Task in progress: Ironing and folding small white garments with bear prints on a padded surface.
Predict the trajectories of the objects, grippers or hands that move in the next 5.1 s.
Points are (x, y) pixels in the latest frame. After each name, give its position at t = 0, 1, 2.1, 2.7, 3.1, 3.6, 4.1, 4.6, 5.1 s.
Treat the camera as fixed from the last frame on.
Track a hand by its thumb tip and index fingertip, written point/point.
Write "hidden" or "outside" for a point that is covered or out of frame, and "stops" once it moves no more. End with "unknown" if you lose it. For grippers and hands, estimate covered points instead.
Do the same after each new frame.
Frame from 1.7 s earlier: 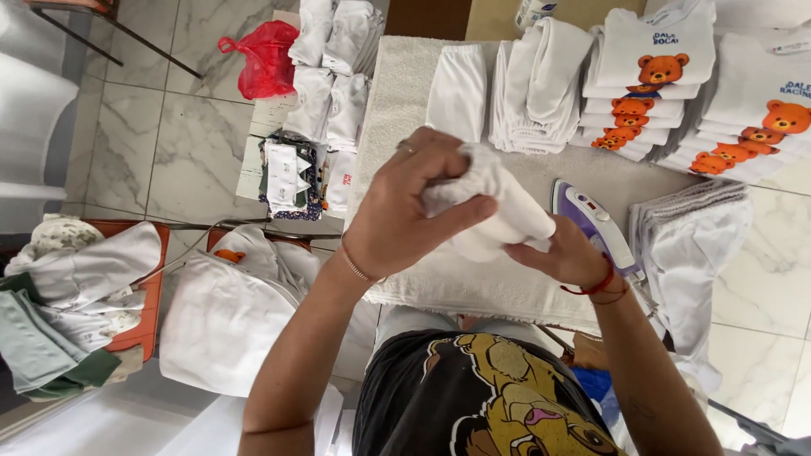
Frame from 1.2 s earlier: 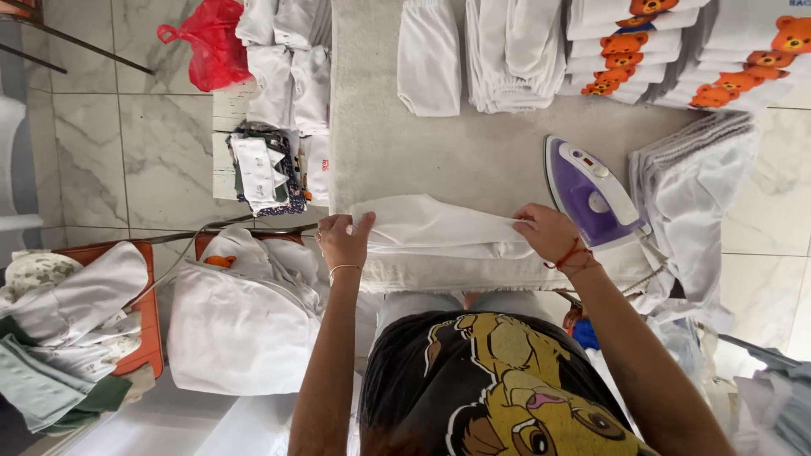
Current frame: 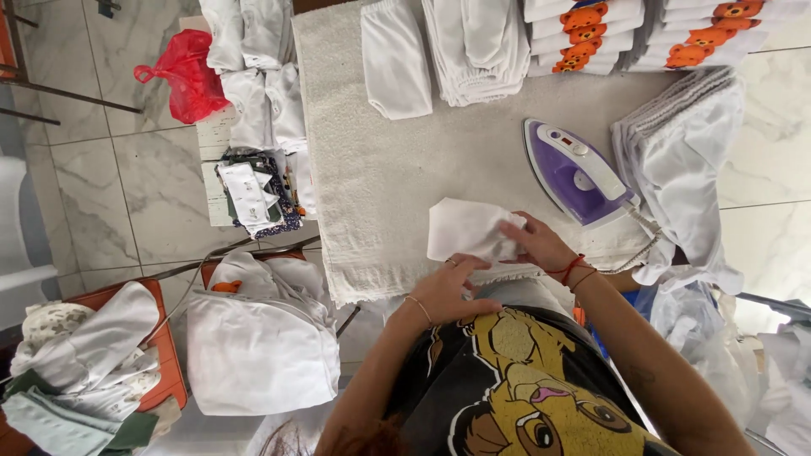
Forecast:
purple and white iron: (579, 175) (579, 175) (579, 175) (579, 175) (579, 175) (579, 175) (579, 175) (558, 177) (454, 240)
white footed baby pants: (471, 232) (475, 234) (401, 70) stops
white footed baby pants: (687, 171) (687, 171) (700, 163) (763, 203) (638, 204) (494, 126) (428, 196) (432, 200) (414, 191)
left hand: (503, 308)/(488, 267) (460, 251)/(439, 246) (456, 130)/(466, 110) outside outside (504, 44)/(458, 23) (357, 231)/(368, 234) (381, 218)/(362, 220) (358, 219)/(354, 219)
right hand: (508, 221)/(504, 221) (497, 241)/(508, 201) (658, 174)/(659, 166) outside (767, 262)/(743, 194) (653, 209)/(653, 194) (527, 260)/(527, 260) (548, 177)/(563, 145) (440, 260)/(436, 227)

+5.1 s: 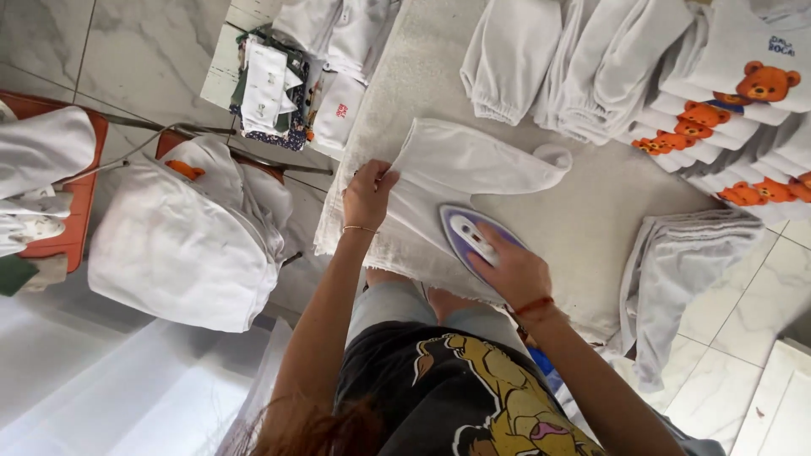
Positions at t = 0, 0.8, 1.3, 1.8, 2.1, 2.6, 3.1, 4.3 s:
purple and white iron: (482, 243) (470, 236) (444, 202) (436, 213) (503, 254) (600, 259) (619, 263) (619, 263)
white footed baby pants: (450, 175) (461, 162) (462, 156) (463, 160) (457, 174) (485, 204) (448, 303) (436, 204)
left hand: (397, 174)/(390, 171) (431, 142)/(413, 135) (425, 136)/(412, 127) (429, 131)/(412, 126) (425, 133)/(399, 133) (473, 172)/(457, 173) (381, 353)/(358, 331) (474, 196)/(464, 189)
right hand: (468, 257)/(478, 223) (456, 239)/(470, 209) (424, 203)/(441, 170) (417, 213)/(433, 183) (492, 262)/(510, 229) (590, 251)/(644, 208) (526, 296)/(531, 288) (512, 243)/(518, 234)

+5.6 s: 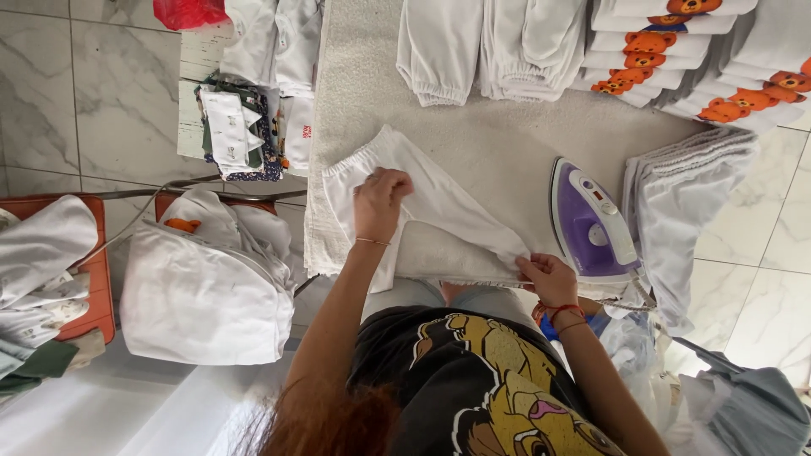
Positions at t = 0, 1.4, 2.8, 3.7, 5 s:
purple and white iron: (593, 222) (593, 222) (465, 216) (404, 180) (453, 195)
white footed baby pants: (416, 203) (423, 188) (402, 179) (368, 191) (370, 200)
left hand: (411, 186)/(407, 188) (419, 115)/(407, 117) (386, 146)/(375, 128) (369, 211)/(340, 215) (327, 224)/(305, 206)
right hand: (517, 258)/(529, 259) (506, 245)/(513, 246) (460, 220)/(471, 194) (393, 178)/(407, 147) (440, 189)/(458, 158)

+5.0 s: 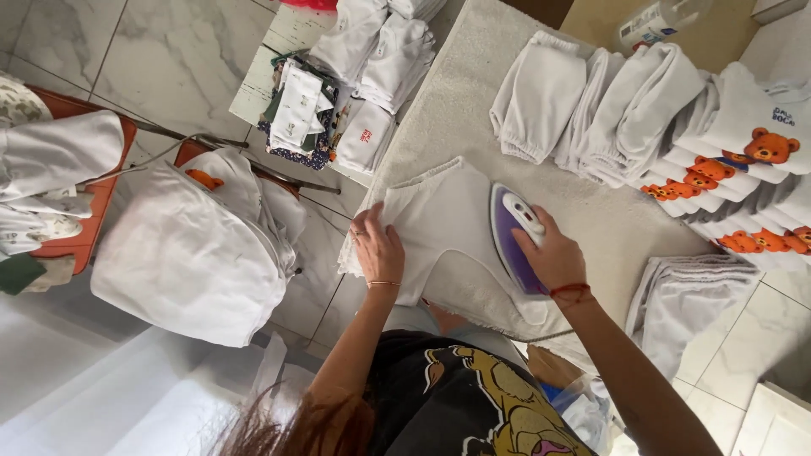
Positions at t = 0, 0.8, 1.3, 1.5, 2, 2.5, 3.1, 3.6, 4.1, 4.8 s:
purple and white iron: (521, 238) (596, 270) (607, 264) stops
white footed baby pants: (444, 218) (461, 230) (472, 229) (499, 242) (563, 268) (510, 255) (462, 239) (474, 241) (457, 236) (457, 236)
left hand: (390, 227)/(380, 204) (375, 141)/(377, 139) (451, 213)/(438, 194) (499, 247)/(516, 236) (532, 297)/(530, 245) (458, 226)/(452, 201) (401, 214)/(387, 200) (402, 219)/(392, 210) (396, 202)/(387, 196) (392, 208)/(384, 202)
right hand: (511, 229)/(531, 208) (601, 260)/(622, 248) (541, 248)/(554, 227) (498, 257)/(520, 214) (590, 313)/(623, 269) (584, 284)/(599, 286) (519, 259)/(525, 257) (546, 271)/(542, 272) (493, 230)/(496, 224) (524, 206)/(522, 210)

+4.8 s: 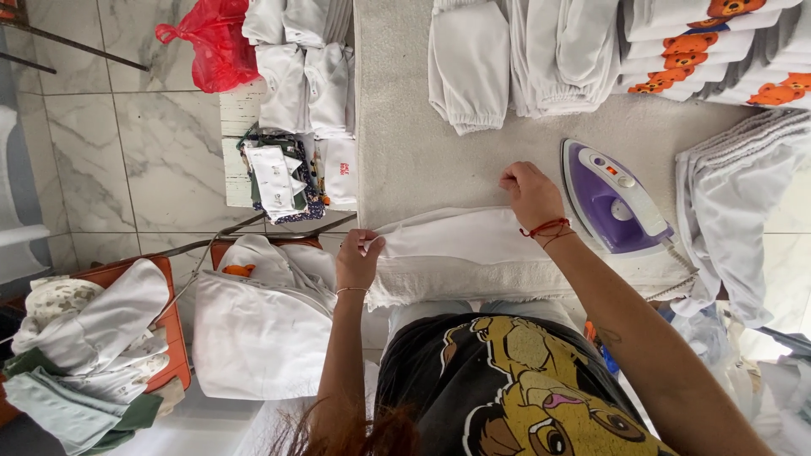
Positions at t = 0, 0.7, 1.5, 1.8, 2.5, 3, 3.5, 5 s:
white footed baby pants: (456, 236) (453, 237) (461, 227) (458, 227) (460, 227) (459, 227) (466, 224) (507, 210)
left hand: (382, 241)/(374, 239) (383, 241)/(375, 238) (385, 244)/(377, 240) (398, 264)/(397, 258) (402, 273)/(400, 265) (399, 278)/(396, 270) (378, 245)/(372, 241) (494, 221)/(469, 220)
right hand: (505, 179)/(505, 184) (493, 189)/(496, 191) (527, 205)/(532, 188) (514, 209)/(511, 197) (511, 197)/(524, 202) (476, 198)/(476, 204) (526, 199)/(535, 192) (549, 211)/(542, 197)

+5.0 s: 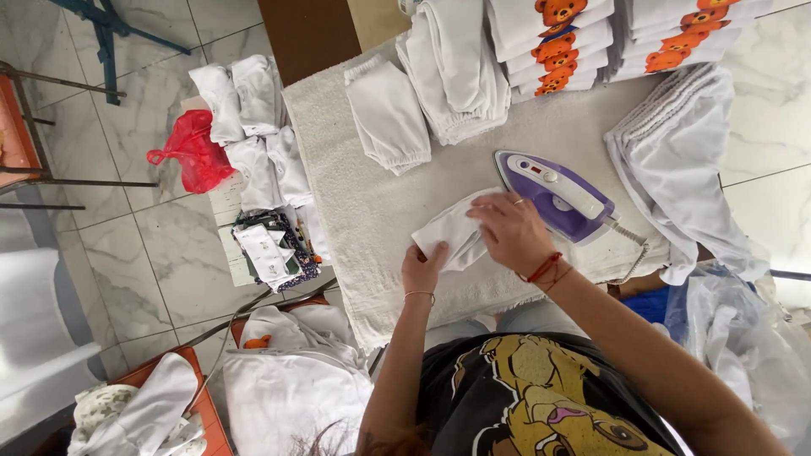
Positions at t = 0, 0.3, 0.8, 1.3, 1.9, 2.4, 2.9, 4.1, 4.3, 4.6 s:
white footed baby pants: (456, 232) (437, 234) (395, 108) stops
white footed baby pants: (678, 165) (678, 165) (678, 165) (699, 147) (739, 231) (535, 285) (423, 214) (459, 264) (438, 227) (428, 177)
left hand: (447, 245)/(430, 249) (419, 216)/(420, 217) (434, 155)/(415, 129) (574, 232)/(575, 215) (802, 290)/(761, 227) (659, 350)/(601, 308) (348, 239)/(331, 218) (404, 269)/(392, 258) (345, 250)/(328, 236) (288, 199)/(276, 207)
right hand: (482, 226)/(471, 215) (454, 245)/(440, 214) (443, 176)/(441, 160) (660, 177)/(665, 171) outside (588, 347)/(593, 323) (619, 219)/(627, 206) (483, 279)/(470, 232) (536, 264)/(535, 252) (567, 215)/(602, 203)

